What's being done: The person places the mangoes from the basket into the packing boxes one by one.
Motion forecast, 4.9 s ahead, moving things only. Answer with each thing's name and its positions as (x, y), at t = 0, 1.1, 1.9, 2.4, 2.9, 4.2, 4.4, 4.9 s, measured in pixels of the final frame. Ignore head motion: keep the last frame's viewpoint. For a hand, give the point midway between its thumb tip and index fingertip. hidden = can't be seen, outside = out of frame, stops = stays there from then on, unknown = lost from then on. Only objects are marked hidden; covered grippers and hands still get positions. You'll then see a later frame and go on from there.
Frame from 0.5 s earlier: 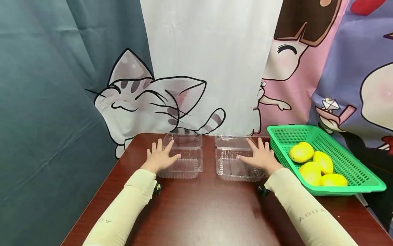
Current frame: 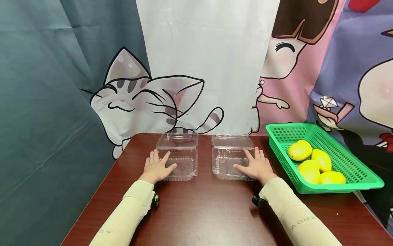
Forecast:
clear plastic clamshell box: (234, 158) (216, 158) stops
clear plastic clamshell box: (176, 158) (148, 159) (152, 158) stops
large yellow mango: (309, 172) (309, 172) (309, 172) (309, 172) (309, 173) (210, 157) (208, 158) (204, 160)
left hand: (170, 159) (183, 148) (195, 161) stops
right hand: (239, 157) (246, 150) (255, 140) unknown

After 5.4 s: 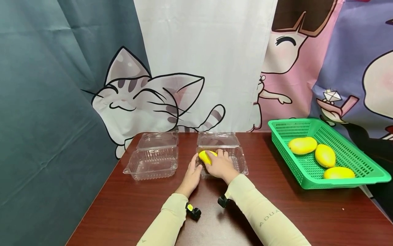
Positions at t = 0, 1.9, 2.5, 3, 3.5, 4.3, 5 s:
large yellow mango: (208, 159) (215, 163) stops
yellow mango: (339, 174) hidden (326, 158) (296, 142) (254, 147) (234, 162) (234, 164)

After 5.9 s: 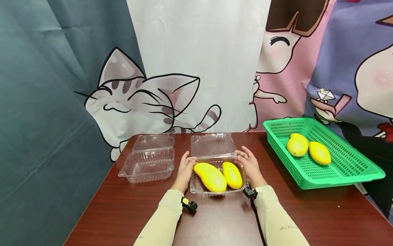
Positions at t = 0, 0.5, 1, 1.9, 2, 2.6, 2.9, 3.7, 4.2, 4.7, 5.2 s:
clear plastic clamshell box: (217, 166) (217, 161) (219, 168) (215, 154) (215, 154) (216, 153) (216, 152) (229, 146) (243, 144) stops
large yellow mango: (211, 177) (211, 176) (211, 176) (210, 157) (210, 157) (210, 155) (210, 154) (218, 146) (234, 144) stops
yellow mango: (232, 175) (232, 176) (232, 176) (228, 153) (228, 154) (228, 153) (228, 151) (238, 143) (253, 141) stops
left hand: (190, 156) (190, 151) (191, 149) (193, 157) (193, 157) (196, 166) (196, 165) (196, 159) (138, 142) (111, 157) (129, 162)
right hand: (240, 152) (242, 146) (248, 141) (238, 153) (238, 154) (238, 155) (239, 154) (222, 154) (239, 150) stops

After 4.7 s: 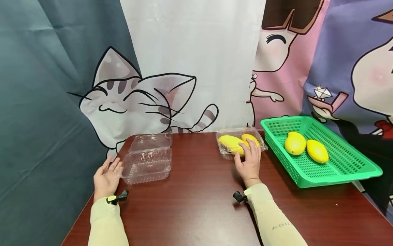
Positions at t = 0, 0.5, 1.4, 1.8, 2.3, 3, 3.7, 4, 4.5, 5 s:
clear plastic clamshell box: (147, 160) (153, 161) (185, 162) (189, 163) stops
left hand: (107, 158) (125, 163) (161, 163) (165, 162) stops
right hand: (238, 149) (239, 150) (240, 150) (248, 141) (279, 109) (294, 125) (290, 145) (290, 150) (293, 152) (294, 145)

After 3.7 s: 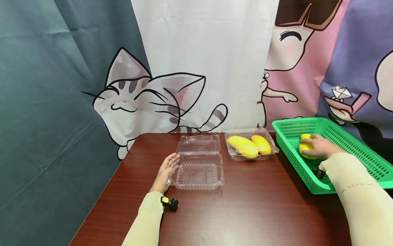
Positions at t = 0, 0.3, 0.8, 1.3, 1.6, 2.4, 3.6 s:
large yellow mango: (306, 146) (305, 146) (305, 146) (302, 145) (305, 130) (230, 130) (189, 169)
right hand: (303, 148) (303, 154) (306, 156) (308, 148) (312, 136) (239, 141) (189, 179)

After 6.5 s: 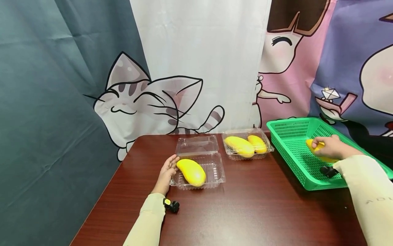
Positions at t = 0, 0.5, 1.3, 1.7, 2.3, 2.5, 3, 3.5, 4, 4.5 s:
yellow mango: hidden (269, 129) (209, 160) (205, 164) (209, 170) stops
left hand: (174, 164) (174, 164) (173, 164) (174, 164) (174, 164) (172, 163) (168, 158) (164, 149) (160, 142) (167, 150)

